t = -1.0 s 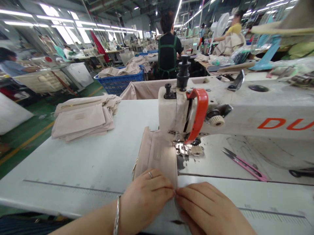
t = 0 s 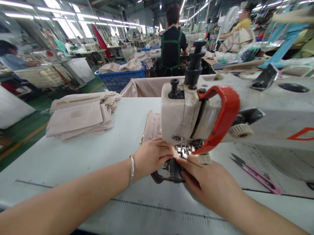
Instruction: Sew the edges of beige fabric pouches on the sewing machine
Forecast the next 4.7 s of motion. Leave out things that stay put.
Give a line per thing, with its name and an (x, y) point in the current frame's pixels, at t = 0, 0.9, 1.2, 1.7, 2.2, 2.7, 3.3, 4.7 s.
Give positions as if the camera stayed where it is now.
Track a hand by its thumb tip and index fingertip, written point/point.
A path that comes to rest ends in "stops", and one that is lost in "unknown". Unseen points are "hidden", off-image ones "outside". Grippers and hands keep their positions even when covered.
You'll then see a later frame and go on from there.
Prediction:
beige fabric pouch: (157, 136) (141, 159) (141, 158) (145, 177) (147, 167) (149, 152) (151, 146) (149, 141)
left hand: (173, 155)/(175, 157) (172, 157)/(176, 159) (169, 157)/(177, 154) (171, 207)/(181, 185) (172, 191)/(181, 184) (173, 172)/(179, 163) (172, 165)/(176, 162) (174, 154)/(177, 156)
right hand: (186, 171)/(176, 160) (185, 171)/(177, 161) (185, 173)/(177, 163) (188, 187)/(179, 186) (188, 183)/(177, 178) (191, 173)/(181, 167) (193, 162)/(199, 170) (185, 161)/(178, 158)

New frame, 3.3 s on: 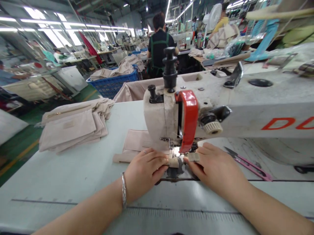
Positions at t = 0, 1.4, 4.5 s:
beige fabric pouch: (67, 127) (67, 127) (47, 128)
left hand: (168, 165)/(172, 162) (170, 154)/(173, 155) (60, 128)/(62, 123)
right hand: (188, 160)/(195, 167) (181, 159)/(174, 157) unknown

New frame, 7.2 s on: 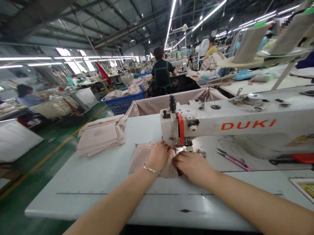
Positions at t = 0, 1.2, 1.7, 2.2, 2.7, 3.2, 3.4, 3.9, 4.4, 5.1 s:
beige fabric pouch: (153, 160) (157, 163) (157, 162) (157, 160) (157, 161) (157, 155) (157, 155) (157, 155) (157, 147) (156, 142)
left hand: (171, 150)/(173, 149) (172, 164)/(179, 156) (173, 162)/(179, 155) (172, 172)/(182, 162) (174, 172)/(184, 164) (175, 170)/(180, 166) (176, 172)/(181, 170) (176, 173)/(181, 172) (174, 162)/(179, 161) (172, 152)/(176, 153)
right hand: (179, 165)/(174, 165) (184, 169)/(176, 167) (183, 168)/(177, 166) (198, 161)/(192, 158) (187, 181)/(182, 182) (185, 178)/(179, 176) (187, 178)/(180, 177) (189, 174)/(179, 171) (188, 169)/(178, 162) (186, 167)/(179, 159)

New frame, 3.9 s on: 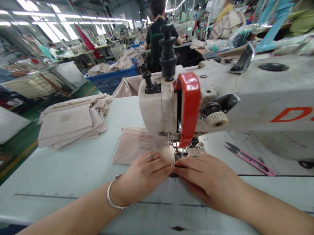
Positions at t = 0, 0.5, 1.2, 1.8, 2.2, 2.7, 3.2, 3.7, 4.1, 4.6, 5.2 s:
beige fabric pouch: (145, 149) (145, 139) (145, 132) (140, 181) (143, 182) (151, 188) (150, 188) (150, 192) (149, 190) stops
left hand: (169, 174)/(175, 172) (167, 160)/(174, 158) (166, 145)/(171, 146) (170, 158)/(177, 159) (141, 165)/(138, 150) (139, 228)/(137, 189) outside/(174, 227) outside outside outside (174, 209)/(179, 185)
right hand: (186, 177)/(173, 172) (185, 169)/(173, 159) (182, 165)/(174, 154) (183, 168)/(173, 159) (178, 170)/(169, 164) (171, 221)/(179, 224) outside outside outside outside outside

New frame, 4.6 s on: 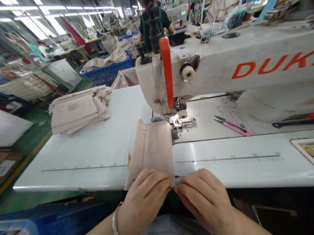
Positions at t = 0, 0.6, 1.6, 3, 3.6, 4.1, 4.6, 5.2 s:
beige fabric pouch: (152, 154) (152, 153) (152, 131) (150, 114) (145, 143) (145, 144) (146, 141) (146, 135)
left hand: (169, 188)/(175, 186) (172, 166)/(175, 150) (167, 151)/(173, 149) (164, 124)/(168, 124) (164, 147)/(169, 137) (172, 158)/(176, 147) (171, 153)/(173, 145) (169, 148)/(174, 141)
right hand: (182, 189)/(178, 191) (179, 183)/(172, 184) (178, 152)/(171, 153) (176, 135)/(170, 131) (180, 143)/(170, 142) (180, 145)/(171, 144) (181, 143)/(175, 144) (182, 140)/(170, 139)

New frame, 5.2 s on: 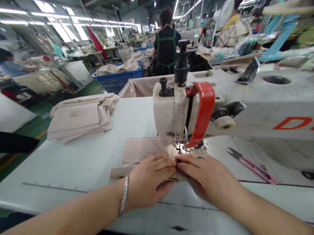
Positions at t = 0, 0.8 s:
beige fabric pouch: (148, 159) (151, 140)
left hand: (173, 181)/(181, 173) (166, 159)/(172, 157)
right hand: (189, 172)/(176, 167) (193, 155)/(192, 154)

